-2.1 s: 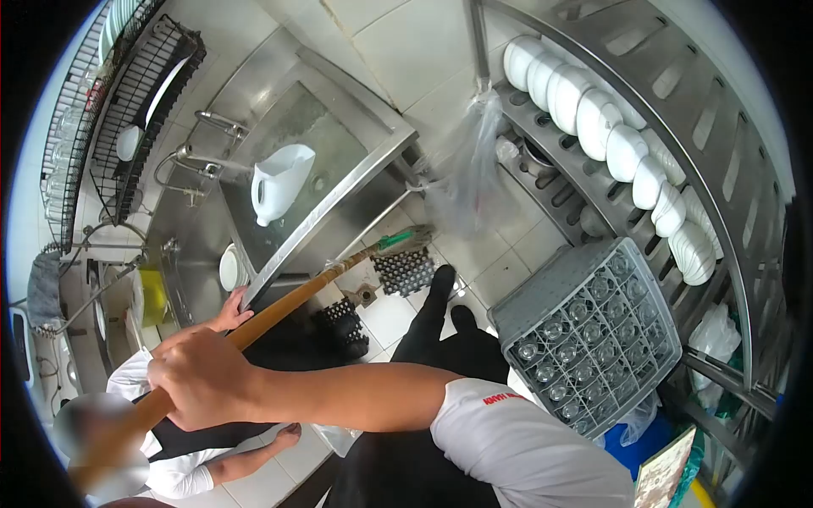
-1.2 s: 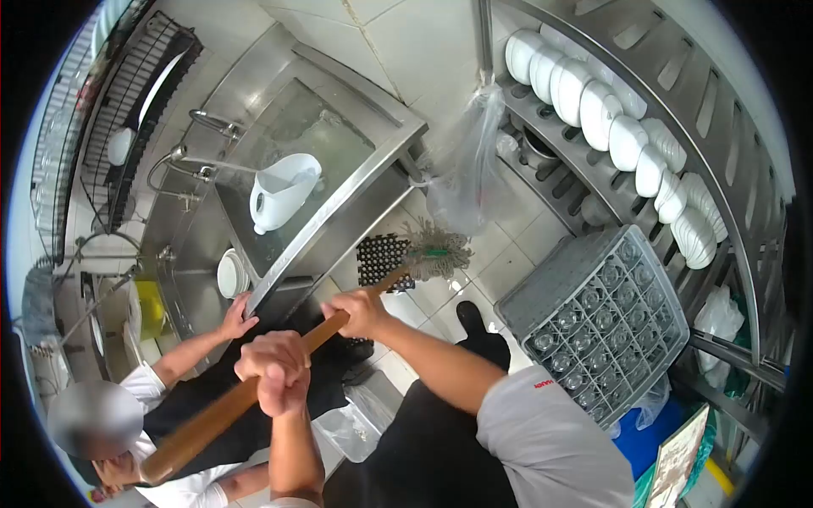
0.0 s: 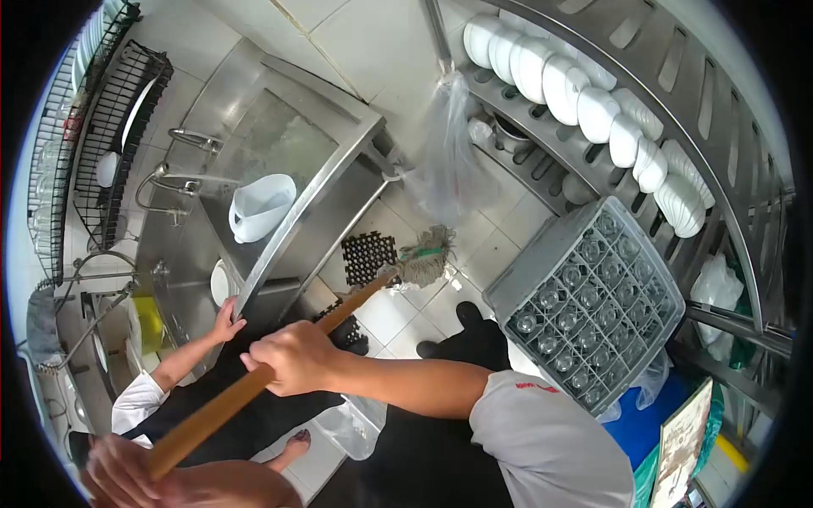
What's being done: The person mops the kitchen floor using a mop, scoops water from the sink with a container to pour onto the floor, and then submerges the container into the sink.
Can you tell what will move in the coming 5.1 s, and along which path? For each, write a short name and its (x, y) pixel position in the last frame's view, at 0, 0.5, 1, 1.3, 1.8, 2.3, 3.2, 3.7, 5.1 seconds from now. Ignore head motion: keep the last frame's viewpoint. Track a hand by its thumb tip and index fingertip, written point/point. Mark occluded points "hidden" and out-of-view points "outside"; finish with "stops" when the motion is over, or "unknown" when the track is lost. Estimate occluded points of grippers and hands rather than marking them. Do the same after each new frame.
wooden-handled string mop: (333, 319) (294, 356) (328, 370) (353, 379) (314, 345) (286, 346) (311, 352) (346, 346) (358, 324)
left hand: (119, 435)/(148, 447) (164, 464)/(184, 458) unknown
right hand: (278, 349)/(274, 342) (308, 333)/(306, 328) unknown

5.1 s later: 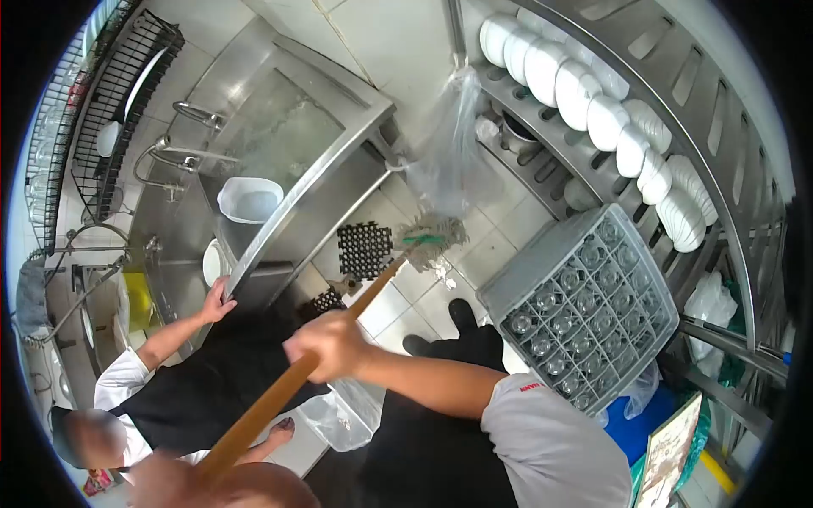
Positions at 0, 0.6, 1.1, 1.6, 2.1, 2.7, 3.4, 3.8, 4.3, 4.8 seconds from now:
wooden-handled string mop: (356, 309) (346, 299) (351, 315) (357, 336) (294, 332) (312, 317) (319, 336) (316, 334) (288, 346) (314, 315)
left hand: (261, 487)/(171, 440) (234, 432)/(221, 442) unknown
right hand: (312, 339)/(313, 337) (297, 345)/(298, 345) unknown

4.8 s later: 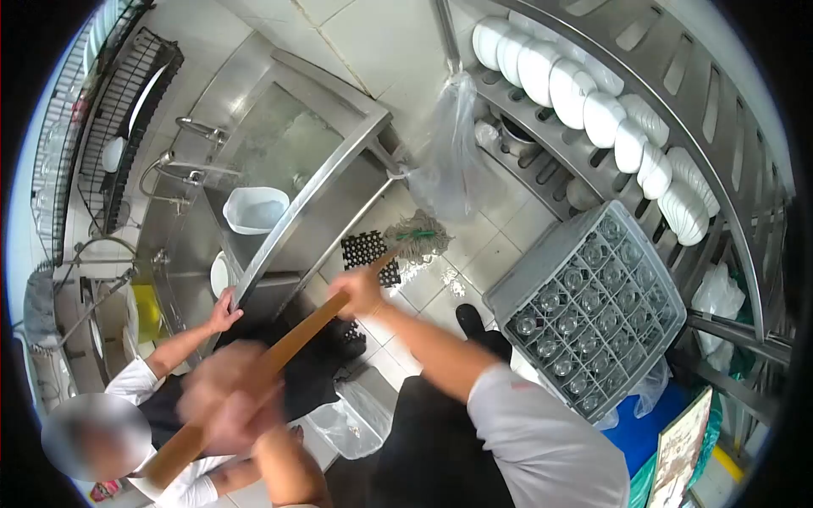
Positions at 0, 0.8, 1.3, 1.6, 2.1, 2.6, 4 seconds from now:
wooden-handled string mop: (315, 321) (236, 381) (339, 375) (344, 374) (318, 354) (284, 362) (327, 363)
right hand: (312, 310)/(314, 306) (242, 386)/(258, 367) (278, 438)/(306, 424) (270, 423)/(305, 416) (330, 330)/(335, 328) (293, 357)/(289, 350) (338, 353)/(327, 345)

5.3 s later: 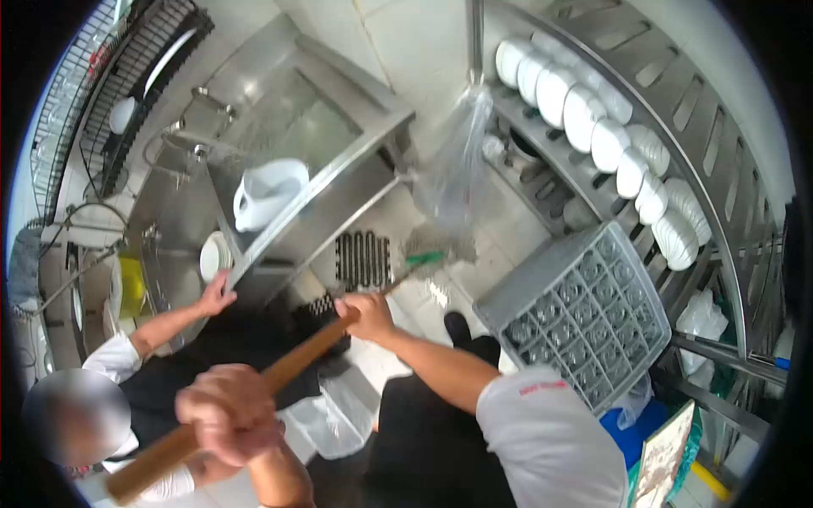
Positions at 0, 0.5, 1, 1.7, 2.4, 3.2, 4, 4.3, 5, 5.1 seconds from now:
wooden-handled string mop: (321, 340) (346, 338) (381, 334) (294, 342) (374, 296) (330, 350) (332, 317) (320, 328) (300, 347) (296, 356)

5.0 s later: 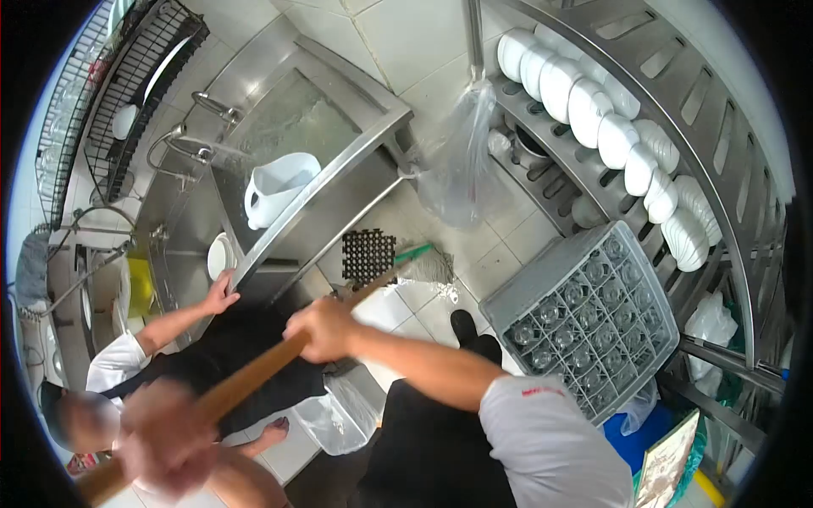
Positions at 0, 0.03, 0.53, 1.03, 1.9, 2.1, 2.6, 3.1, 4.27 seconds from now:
wooden-handled string mop: (286, 352) (282, 360) (324, 353) (290, 376) (345, 358) (360, 353) (294, 358) (312, 342) (281, 337)
left hand: (213, 443)/(185, 423) (225, 444)/(176, 429) (249, 449)/(251, 441) (219, 462)/(212, 448) unknown
right hand: (305, 345)/(298, 338) (296, 359)/(289, 351) (324, 348)/(332, 345) (313, 365)/(315, 361) unknown

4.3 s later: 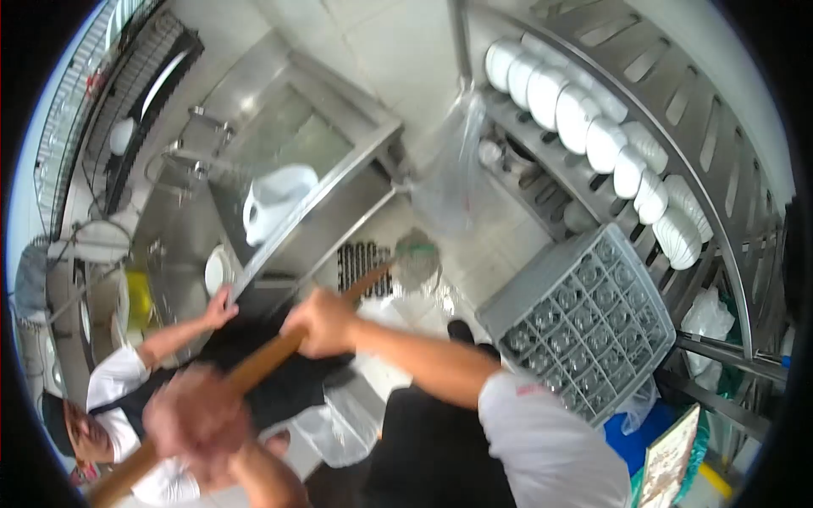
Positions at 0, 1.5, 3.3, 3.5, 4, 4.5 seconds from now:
wooden-handled string mop: (282, 347) (247, 353) (350, 351) (366, 347) (292, 341) (326, 310)
left hand: (179, 470)/(188, 468) (99, 448)/(120, 443) unknown
right hand: (295, 342)/(289, 332) (257, 349)/(256, 341) (289, 425)/(302, 414) (286, 408)/(293, 403) (300, 329)/(302, 325) (332, 300)/(334, 297)

